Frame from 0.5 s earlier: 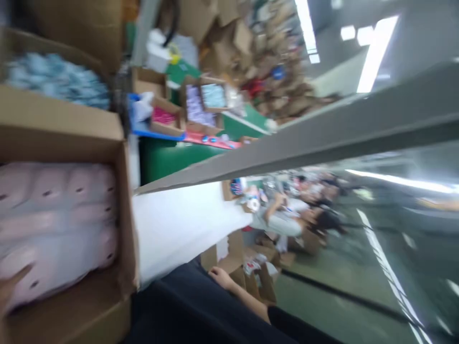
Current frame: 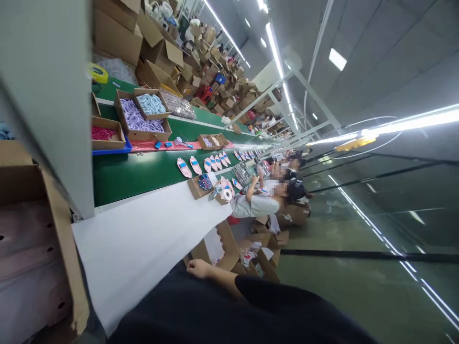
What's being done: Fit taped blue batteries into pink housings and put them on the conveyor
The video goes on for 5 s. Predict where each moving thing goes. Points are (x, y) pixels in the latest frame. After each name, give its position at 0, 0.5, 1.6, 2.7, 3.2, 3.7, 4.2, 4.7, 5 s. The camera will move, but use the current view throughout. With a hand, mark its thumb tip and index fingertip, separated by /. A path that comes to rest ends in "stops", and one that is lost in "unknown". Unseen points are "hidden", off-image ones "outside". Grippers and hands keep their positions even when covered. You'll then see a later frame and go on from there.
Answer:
pink plastic housing: hidden (198, 262) (205, 213) (184, 197) (187, 194) stops
pink plastic housing: hidden (195, 264) (177, 224) (172, 205) (176, 198) stops
pink plastic housing: hidden hidden hidden hidden hidden hidden (34, 270) (10, 271) (32, 266)
pink plastic housing: hidden hidden hidden hidden hidden hidden (54, 303) (40, 294) outside
right hand: (190, 271)/(191, 275) (207, 248)/(190, 251) (217, 211)/(210, 208) (195, 209)/(187, 204) (196, 211)/(190, 203) (194, 230)/(197, 232) (165, 263)/(176, 266) (2, 296)/(6, 280) (24, 281)/(22, 258)

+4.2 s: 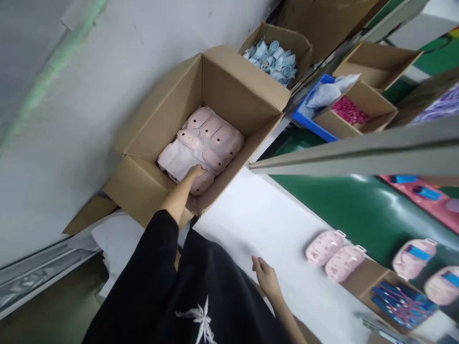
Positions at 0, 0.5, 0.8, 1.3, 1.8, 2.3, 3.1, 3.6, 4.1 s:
pink plastic housing: (212, 160) (209, 150) (211, 156) (289, 235) (295, 223) (301, 219) (307, 225) stops
pink plastic housing: (202, 182) (204, 172) (172, 192) (232, 224) (269, 211) (282, 207) (290, 211) stops
left hand: (207, 171)/(204, 171) (209, 176)/(206, 175) (166, 197)/(164, 190) (220, 228)/(221, 221) (274, 226)/(282, 221) (287, 222)/(288, 206) (240, 213)/(241, 200) (193, 140)/(185, 139) (192, 140)/(190, 140)
right hand: (254, 255)/(255, 270) (202, 158)/(206, 153) (205, 159)/(213, 149) (299, 227)/(285, 219) (320, 226)/(313, 221) (290, 239)/(290, 227) (264, 254)/(266, 242) (208, 151)/(204, 150) (212, 141)/(213, 142)

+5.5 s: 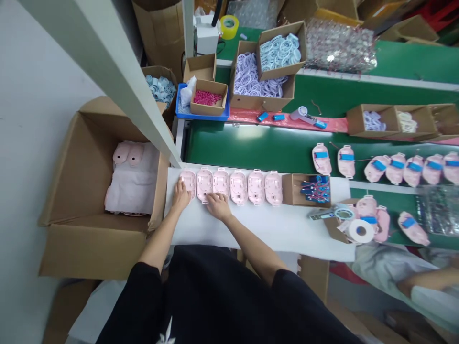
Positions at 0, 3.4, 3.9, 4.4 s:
pink plastic housing: (122, 153) hidden hidden (190, 216)
pink plastic housing: (136, 155) hidden (258, 272) (260, 268)
right hand: (208, 204)/(206, 196) (213, 235)/(213, 234) (268, 277)/(254, 267) (268, 269)/(261, 253)

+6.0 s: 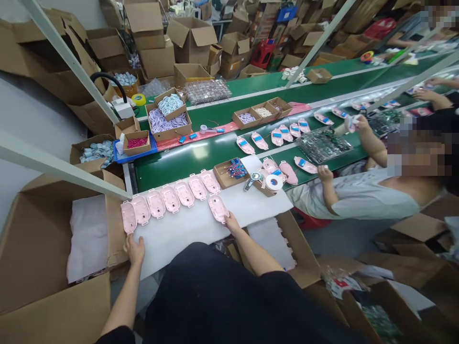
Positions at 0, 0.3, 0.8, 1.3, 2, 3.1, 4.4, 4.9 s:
pink plastic housing: hidden (216, 204) (210, 197) (210, 197) (210, 197) (210, 197) (240, 212) (232, 205)
left hand: (140, 235)/(134, 231) (142, 225)/(136, 219) (170, 208)/(165, 203) (175, 207)/(170, 200) (164, 211)/(158, 203) (170, 209)/(166, 201) (163, 284)/(165, 274) (166, 277)/(165, 271)

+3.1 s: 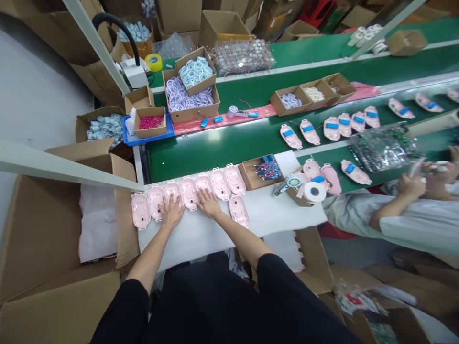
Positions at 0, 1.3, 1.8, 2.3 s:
pink plastic housing: (239, 211) (275, 231) (267, 221) (255, 221)
left hand: (184, 207)/(179, 197) (174, 288)/(175, 275) (178, 284)/(176, 273) unknown
right hand: (198, 202)/(198, 191) (247, 222)/(250, 210) (244, 222)/(245, 207) (245, 223)/(246, 211)

